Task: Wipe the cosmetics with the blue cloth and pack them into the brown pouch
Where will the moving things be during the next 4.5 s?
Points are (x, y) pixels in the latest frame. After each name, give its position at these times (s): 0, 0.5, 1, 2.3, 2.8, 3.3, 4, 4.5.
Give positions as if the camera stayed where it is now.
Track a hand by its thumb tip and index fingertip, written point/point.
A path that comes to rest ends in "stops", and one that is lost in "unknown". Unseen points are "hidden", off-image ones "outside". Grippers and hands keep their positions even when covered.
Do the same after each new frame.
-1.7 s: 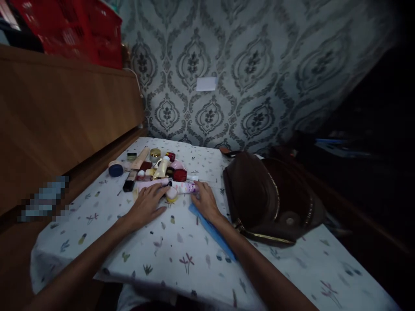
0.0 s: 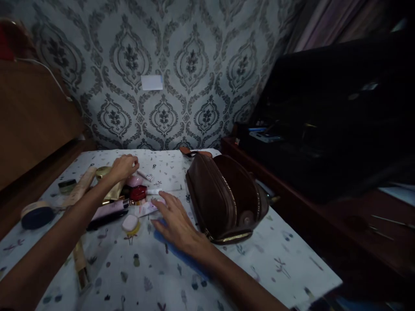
brown leather pouch: (226, 197) (226, 197) (222, 196) (226, 199) (226, 189) (218, 190) (212, 193) (212, 194)
left hand: (137, 165)/(136, 166) (181, 198)/(183, 200) (182, 202)/(186, 197) (175, 171)/(164, 166) unknown
right hand: (155, 220)/(151, 201) (238, 214)/(251, 230) (224, 203)/(227, 212) (254, 194)/(255, 186) (273, 187)/(270, 181) (257, 189)/(255, 184) (251, 190)/(249, 186) (251, 189)/(248, 186)

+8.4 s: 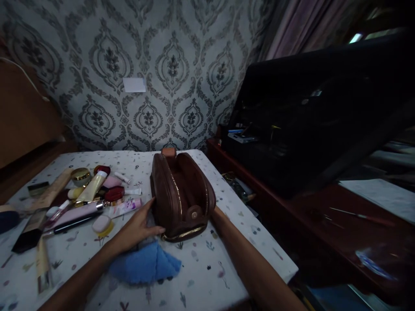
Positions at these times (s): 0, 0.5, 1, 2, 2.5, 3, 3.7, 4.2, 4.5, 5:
brown leather pouch: (182, 194) (183, 197) (182, 198) (176, 206) (176, 202) (171, 202) (175, 197) stops
blue cloth: (147, 264) (147, 264) (147, 264) (147, 264) (147, 264) (147, 264) (158, 264) (157, 267) (144, 265) (135, 269)
left hand: (164, 226)/(158, 196) (159, 234)/(151, 202) (159, 204)/(159, 180) (164, 207)/(167, 190) (165, 209)/(168, 190) (163, 209)/(167, 191) (155, 293)/(152, 241) outside/(144, 264) (85, 285)/(108, 261) (113, 221)/(118, 216)

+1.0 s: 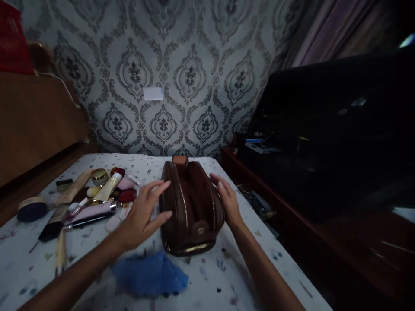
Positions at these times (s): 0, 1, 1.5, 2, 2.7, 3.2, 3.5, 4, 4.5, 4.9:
brown leather pouch: (192, 207) (186, 215) (186, 210) (181, 211) (186, 205) stops
blue cloth: (150, 274) (150, 274) (150, 274) (150, 274) (163, 273) (163, 276) (151, 272) (142, 274) stops
left hand: (169, 211)/(170, 187) (173, 216)/(177, 198) (174, 217)/(179, 197) (173, 217)/(178, 198) (159, 306)/(159, 249) outside/(150, 273) (93, 284)/(116, 263) (123, 222)/(128, 218) (128, 201)/(131, 185) (131, 202)/(136, 190)

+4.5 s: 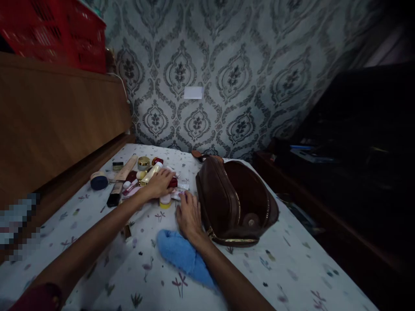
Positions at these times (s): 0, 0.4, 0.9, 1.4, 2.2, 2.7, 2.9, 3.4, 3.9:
red faceted jar: (172, 182) (173, 184) (186, 170) (183, 171) stops
pink makeup sponge: hidden hidden hidden (170, 177) (164, 170) (121, 153) (122, 154) (123, 154) (123, 157)
small dark green jar: (118, 166) (118, 166) (118, 166) (118, 166) (118, 166) hidden hidden hidden (109, 161)
left hand: (173, 189)/(175, 176) (174, 190)/(178, 180) (187, 176)/(191, 169) (168, 179)/(171, 174) (163, 176)/(162, 167) (129, 156)/(123, 152) unknown

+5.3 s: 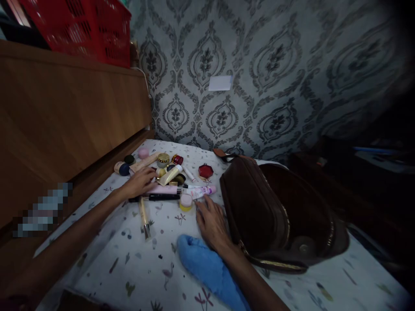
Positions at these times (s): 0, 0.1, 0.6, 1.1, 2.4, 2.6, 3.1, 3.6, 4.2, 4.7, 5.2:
blue cloth: (209, 270) (209, 270) (209, 270) (209, 270) (209, 270) (209, 270) (209, 270) (209, 270) (205, 248) (168, 196) (184, 208)
red faceted jar: (206, 172) (206, 172) (206, 172) (206, 172) (206, 172) (206, 172) (206, 172) (204, 170) (201, 180) (196, 192) (199, 217)
slim beige tube with gold cap: (145, 218) (145, 218) (145, 218) (145, 218) hidden hidden (141, 177) (137, 184) (140, 189) stops
slim black tube: (163, 197) (163, 197) (163, 197) (163, 197) (163, 197) (163, 197) (151, 204) (156, 212) (155, 199) stops
left hand: (153, 180)/(157, 176) (154, 188)/(159, 182) (171, 183)/(176, 177) (189, 211)/(195, 197) (158, 229)/(149, 229) (156, 221)/(146, 227) (156, 183)/(151, 188) (167, 197)/(165, 199) (200, 256)/(196, 248) (175, 188)/(170, 187) (186, 215)/(185, 209)
right hand: (200, 212)/(195, 203) (200, 212)/(195, 203) (200, 213)/(195, 203) (200, 213)/(195, 203) (201, 198)/(196, 189) (202, 194)/(198, 189) (195, 181)/(199, 177) (198, 172)/(208, 166) unknown

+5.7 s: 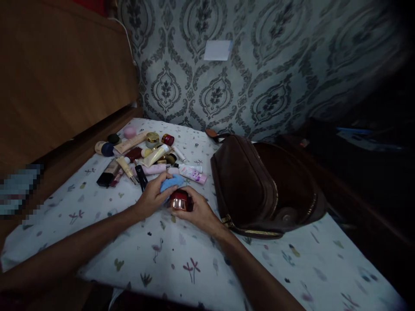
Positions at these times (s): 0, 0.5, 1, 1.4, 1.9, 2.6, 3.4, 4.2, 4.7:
blue cloth: (171, 183) (162, 196) (166, 190) (169, 192) (169, 188) stops
red faceted jar: (181, 201) (183, 206) (189, 193) (187, 198) (183, 199) (180, 198) stops
left hand: (175, 185)/(174, 184) (166, 176)/(166, 185) (172, 190)/(173, 189) (178, 193)/(176, 189) stops
right hand: (170, 211)/(174, 193) (179, 207)/(177, 190) (195, 184)/(189, 183) (174, 207)/(182, 186) (176, 207)/(182, 187) (178, 207)/(180, 191) (174, 208)/(183, 185) (175, 207)/(178, 189) (178, 200)/(183, 196)

